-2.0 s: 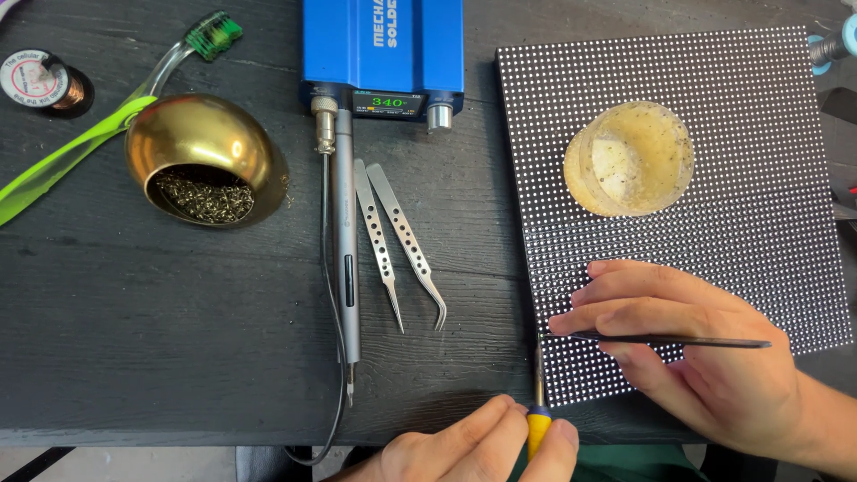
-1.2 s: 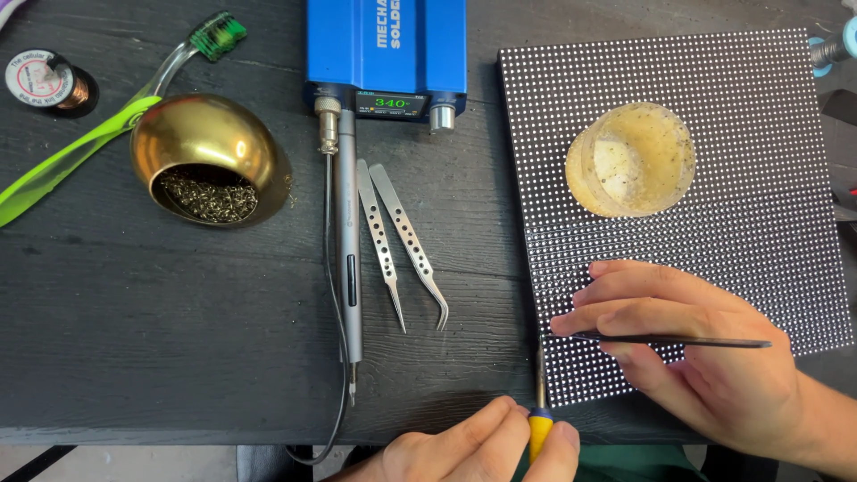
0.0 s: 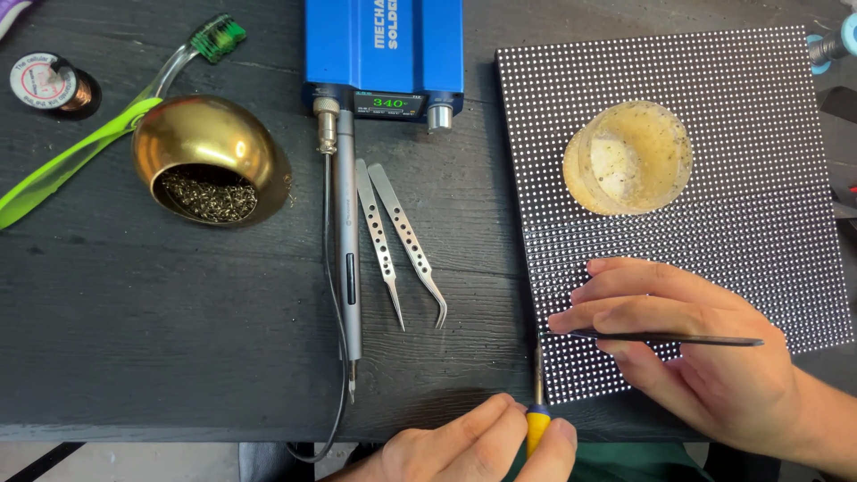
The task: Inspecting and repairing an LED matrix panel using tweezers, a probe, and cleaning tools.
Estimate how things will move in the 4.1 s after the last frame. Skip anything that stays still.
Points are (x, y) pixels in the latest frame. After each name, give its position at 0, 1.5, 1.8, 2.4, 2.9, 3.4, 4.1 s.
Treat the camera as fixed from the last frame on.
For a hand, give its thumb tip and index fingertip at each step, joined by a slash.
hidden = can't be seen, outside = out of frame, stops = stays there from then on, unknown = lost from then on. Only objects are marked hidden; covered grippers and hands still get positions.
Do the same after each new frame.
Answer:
blue and yellow soldering iron: (537, 422) (541, 423) (539, 422) (539, 423) (531, 436) (509, 434) (508, 442)
black tweezers: (664, 337) (664, 338) (664, 338) (662, 338) (663, 340) (698, 367) hidden
left hand: (542, 434)/(565, 425) (539, 434)/(565, 427) (539, 433)/(565, 425) (536, 433)/(566, 424) (533, 425)/(555, 442) (521, 426)/(541, 441) outside/(528, 450)
right hand: (615, 343)/(599, 324) (616, 346)/(602, 322) (617, 347)/(603, 323) (617, 347)/(603, 324) (618, 350)/(603, 329) (711, 388)/(690, 378) (712, 415)/(699, 425)

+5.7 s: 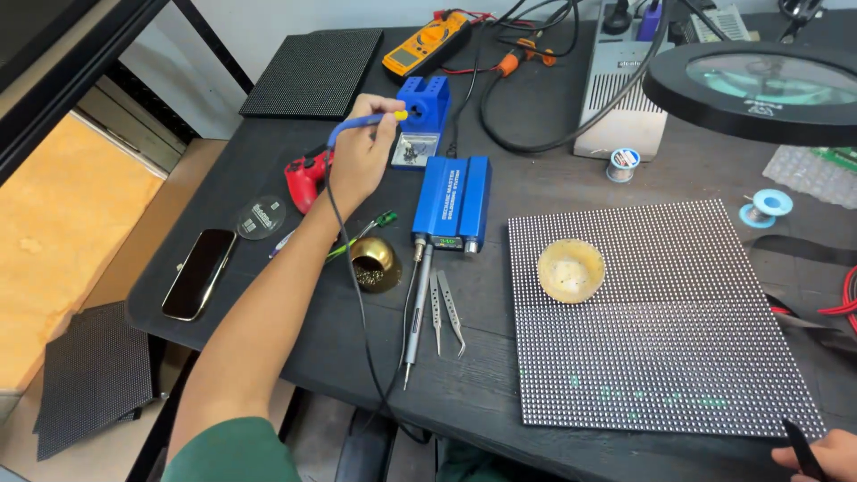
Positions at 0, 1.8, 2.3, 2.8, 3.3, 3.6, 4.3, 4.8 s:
blue and yellow soldering iron: (388, 118) (366, 177) stops
black tweezers: (803, 451) hidden (308, 296) stops
purple and white toothbrush: (284, 244) (284, 244) (315, 212) (296, 209) (451, 316) (472, 305) (452, 309) (466, 324)
clear spray bottle: hidden hidden hidden hidden outside (544, 462) (562, 456) (638, 472)
left hand: (388, 112)/(398, 109) (331, 284)/(310, 290) (300, 233)/(300, 225) (278, 237)/(280, 221) (475, 309)/(434, 303) (475, 271)/(429, 286) (449, 279)/(425, 290) (469, 288)/(455, 300)

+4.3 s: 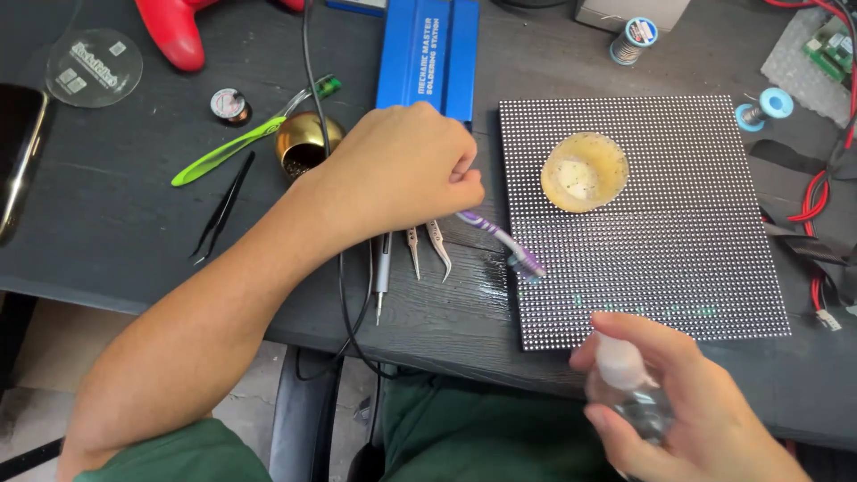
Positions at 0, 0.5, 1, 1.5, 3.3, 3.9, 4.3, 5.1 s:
purple and white toothbrush: (477, 221) (483, 240) (480, 221) (485, 242) (174, 154) stops
clear spray bottle: (629, 396) (746, 400) (737, 397) (744, 398) hidden hidden hidden (814, 346)
curved silver perforated tweezers: (437, 242) (437, 242) (437, 242) (437, 242) (437, 242) (437, 242) (415, 201) (494, 294)
left hand: (466, 177)/(431, 193) (489, 190)/(476, 206) (487, 186)/(479, 205) (488, 180)/(478, 198) (284, 230)/(292, 224) (362, 252)/(367, 251) (414, 245)/(425, 260) (454, 311)/(475, 277)
right hand: (595, 412)/(600, 322) (668, 409)/(658, 320) stops

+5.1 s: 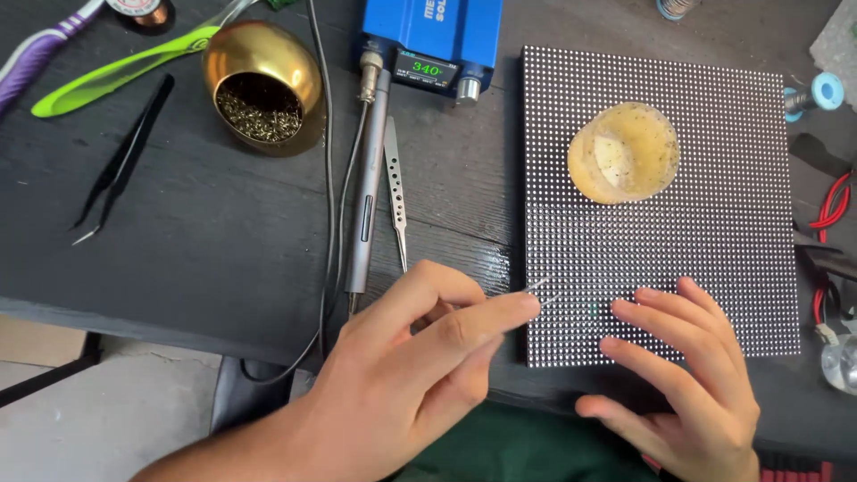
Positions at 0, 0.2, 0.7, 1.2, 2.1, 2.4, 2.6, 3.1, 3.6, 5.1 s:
curved silver perforated tweezers: (516, 300) (498, 313) (439, 321) (436, 318) (433, 317) stops
left hand: (482, 338)/(530, 302) (465, 341)/(509, 314) (450, 321)/(464, 321) (449, 308)/(437, 332) (441, 304)/(436, 330) (445, 304)/(442, 327) (444, 304)/(447, 319) stops
right hand: (580, 412)/(608, 348) (554, 404)/(577, 344) (529, 385)/(549, 336) stops

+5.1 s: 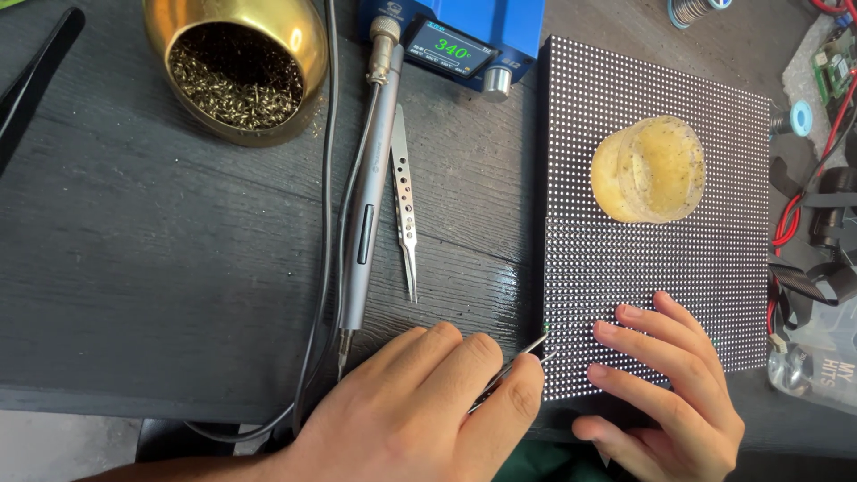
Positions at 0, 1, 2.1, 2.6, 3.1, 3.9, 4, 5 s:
curved silver perforated tweezers: (502, 371) (502, 371) (504, 372) (503, 373) (502, 373) (546, 336) (539, 343) (262, 272)
left hand: (515, 356)/(516, 368) (517, 353)/(506, 379) (517, 354)/(513, 375) (515, 353)/(507, 384) (514, 355)/(510, 377) (459, 369)/(530, 343) (458, 372)/(525, 351) outside/(451, 416)
right hand: (583, 435)/(597, 372) (582, 435)/(595, 373) (581, 434)/(597, 375) (583, 435)/(595, 374) (580, 433)/(595, 375) (583, 436)/(595, 375) (582, 436)/(594, 375) (615, 369)/(603, 352)

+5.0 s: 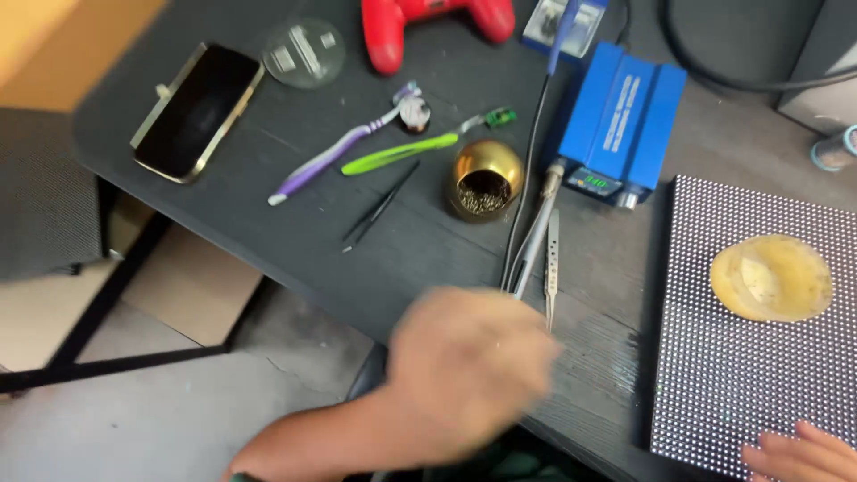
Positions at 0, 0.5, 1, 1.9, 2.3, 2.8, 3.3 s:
curved silver perforated tweezers: (482, 274) (419, 235) (472, 212) (473, 213) (470, 212) (454, 215) (432, 227)
left hand: (542, 370)/(553, 350) (427, 248)/(427, 246) (455, 227)/(453, 227) (458, 220)/(443, 234) (454, 220)/(439, 237) (440, 230)/(430, 249) (425, 233)/(416, 204)

